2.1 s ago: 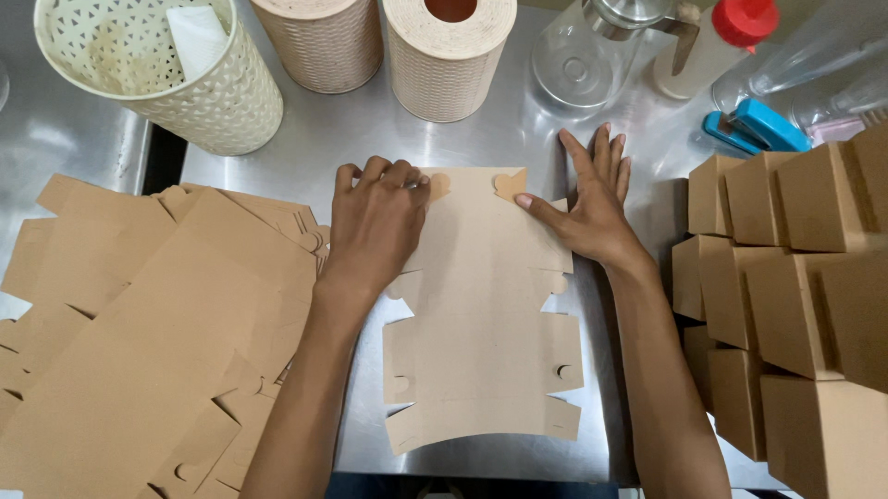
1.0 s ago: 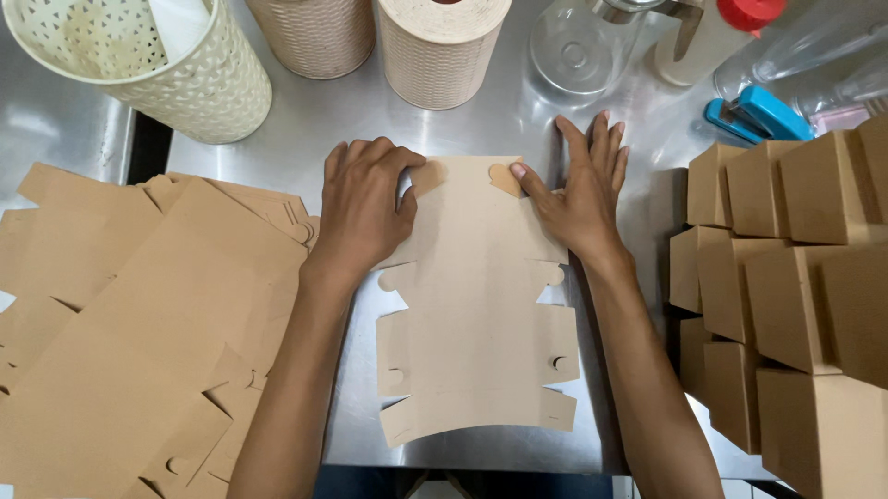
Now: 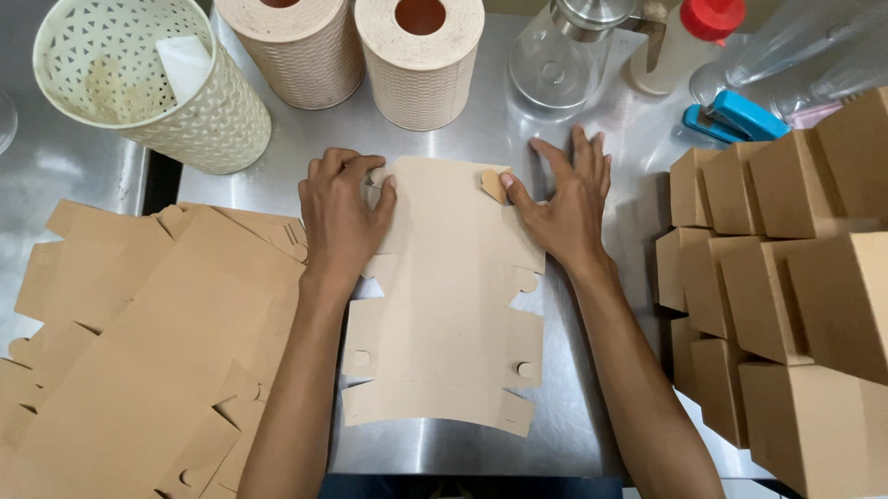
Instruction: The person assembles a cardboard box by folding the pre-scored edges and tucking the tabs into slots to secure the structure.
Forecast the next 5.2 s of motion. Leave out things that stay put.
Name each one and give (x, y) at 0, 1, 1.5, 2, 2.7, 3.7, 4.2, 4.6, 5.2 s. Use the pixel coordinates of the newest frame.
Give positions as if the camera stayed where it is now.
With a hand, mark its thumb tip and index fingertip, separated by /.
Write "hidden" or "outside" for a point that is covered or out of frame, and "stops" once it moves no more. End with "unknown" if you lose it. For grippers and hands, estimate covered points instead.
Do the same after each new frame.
flat die-cut cardboard box blank: (444, 291) (457, 299) (450, 288) (463, 280) (447, 290) (442, 281) (459, 286) stops
left hand: (385, 185)/(382, 168) (396, 196)/(380, 172) (397, 164)/(388, 149) (414, 175)/(406, 164) (405, 175)/(398, 162) (423, 179)/(389, 141) (416, 181)/(391, 152) (407, 183)/(388, 171) (400, 163)/(393, 156)
right hand: (502, 180)/(533, 144) (547, 192)/(535, 151) (543, 158)/(544, 142) (511, 173)/(517, 147) (504, 183)/(512, 172) (507, 170)/(513, 170) (505, 171)/(514, 167) (507, 173)/(515, 168) (515, 164)/(519, 160)

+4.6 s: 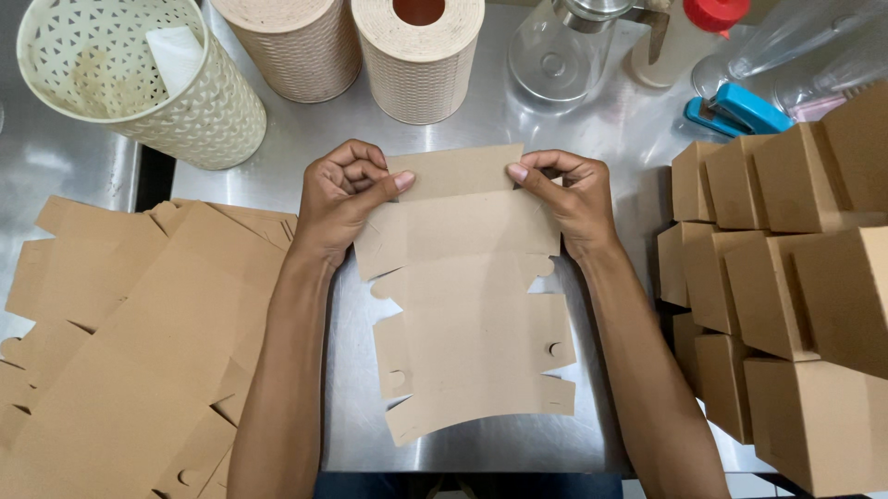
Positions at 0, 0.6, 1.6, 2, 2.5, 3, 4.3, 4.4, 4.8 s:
flat die-cut cardboard box blank: (465, 288) (462, 282) (466, 269) (458, 278) (459, 276) (454, 269) (467, 312) (470, 311) (454, 266)
left hand: (405, 178)/(386, 166) (398, 157)/(391, 150) (413, 177)/(400, 170) (394, 176)/(399, 139) (405, 190)/(398, 132) (411, 188)/(391, 184) (423, 240)/(426, 207) (423, 241)/(428, 208) (396, 192)/(395, 170)
right hand: (508, 168)/(515, 162) (515, 159)/(520, 154) (515, 163)/(522, 166) (513, 177)/(523, 184) (523, 171)/(523, 128) (537, 164)/(510, 183) (491, 228)/(489, 192) (486, 229)/(484, 192) (474, 222)/(480, 229)

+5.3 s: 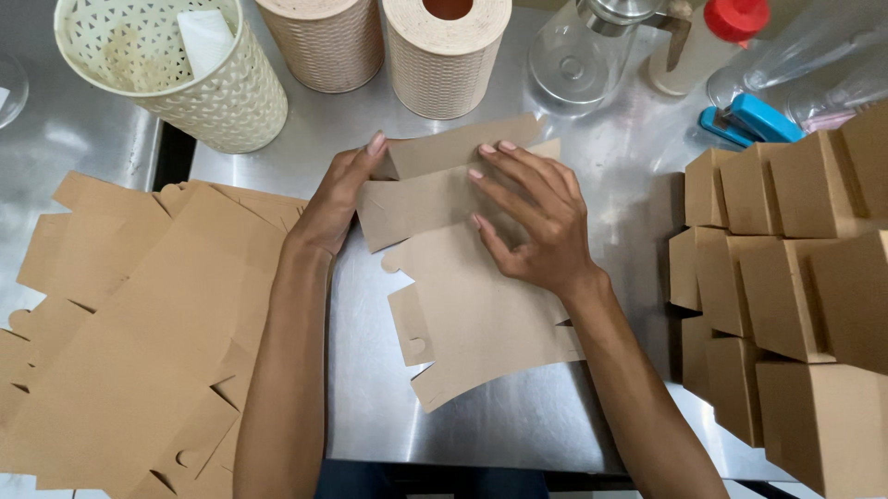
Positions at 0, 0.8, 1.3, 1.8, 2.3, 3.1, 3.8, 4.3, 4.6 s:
flat die-cut cardboard box blank: (469, 256) (466, 308) (461, 314) (457, 309) (457, 297) (456, 288) (459, 274) (466, 266) (470, 265)
left hand: (386, 128)/(433, 149) (431, 207)/(423, 200) (446, 217)/(449, 191) (454, 223)/(456, 209) (447, 212)/(447, 203) (430, 178)/(428, 144) (424, 182)/(440, 136) (451, 199)/(462, 176) (472, 225)/(496, 193)
right hand: (474, 209)/(468, 176) (474, 225)/(482, 193) (472, 245)/(469, 222) (489, 235)/(492, 227) (501, 230)/(501, 226) (516, 199)/(509, 196) (557, 155)/(529, 154) (574, 151)/(538, 187) (532, 170)/(506, 194)

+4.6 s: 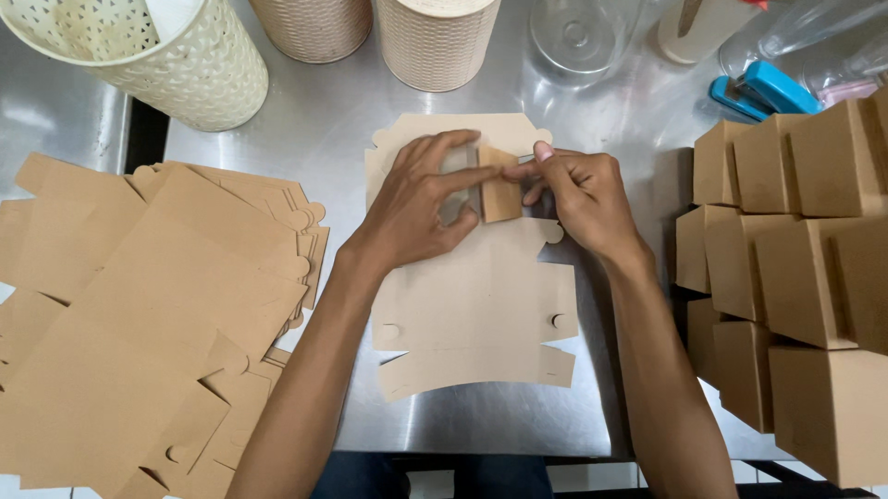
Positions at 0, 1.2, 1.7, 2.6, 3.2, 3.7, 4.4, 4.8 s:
left hand: (471, 207)/(496, 172) (498, 220)/(507, 186) (489, 217)/(498, 183) (491, 217)/(498, 184) (487, 214)/(495, 179) (489, 214)/(496, 180) (494, 208)/(496, 176) (487, 206)/(501, 176)
right hand: (535, 146)/(507, 173) (524, 182)/(534, 206) (519, 198)/(533, 213) (515, 212)/(538, 218) (521, 152)/(530, 155) (503, 179)/(499, 157) (503, 204)/(504, 153) (482, 209)/(508, 154)

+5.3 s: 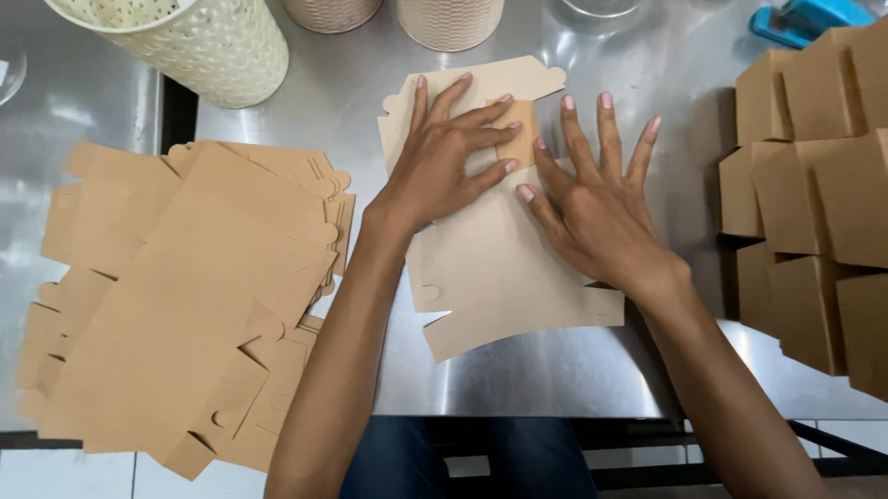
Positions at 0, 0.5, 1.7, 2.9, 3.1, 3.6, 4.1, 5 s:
left hand: (514, 163)/(521, 130) (389, 127)/(368, 138) (447, 185)/(444, 152) (438, 204)/(428, 178) (439, 210)/(432, 180) (444, 191)/(429, 179) (470, 225)/(429, 156) (456, 193)/(431, 168)
right hand: (523, 194)/(534, 147) (507, 183)/(539, 153) (514, 190)/(532, 149) stops

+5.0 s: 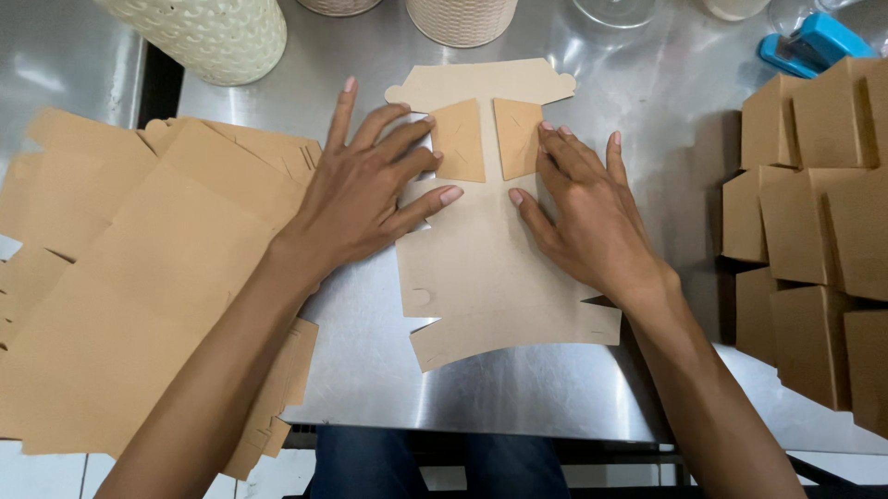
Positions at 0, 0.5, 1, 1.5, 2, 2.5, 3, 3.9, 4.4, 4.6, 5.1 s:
flat die-cut cardboard box blank: (497, 208) (494, 207) (490, 211) (508, 197) (500, 188) (489, 188) (491, 192) stops
left hand: (457, 193)/(432, 166) (441, 174)/(430, 152) (427, 157)/(422, 165) (460, 207)/(486, 137) (414, 152)/(401, 165) (439, 184)/(426, 151) (532, 252)/(525, 196) (561, 256)/(537, 214) (572, 267)/(551, 205) (572, 260)/(551, 203) (563, 255)/(541, 209)
right hand: (521, 196)/(536, 147) (538, 146)/(540, 149) (518, 156)/(518, 127) (581, 149)/(577, 95) (621, 168)/(603, 181) (585, 166)/(568, 203) (559, 183)/(543, 211) (549, 186)/(585, 218) (548, 201)/(589, 226) (546, 200)/(589, 226) (551, 218)/(588, 230)

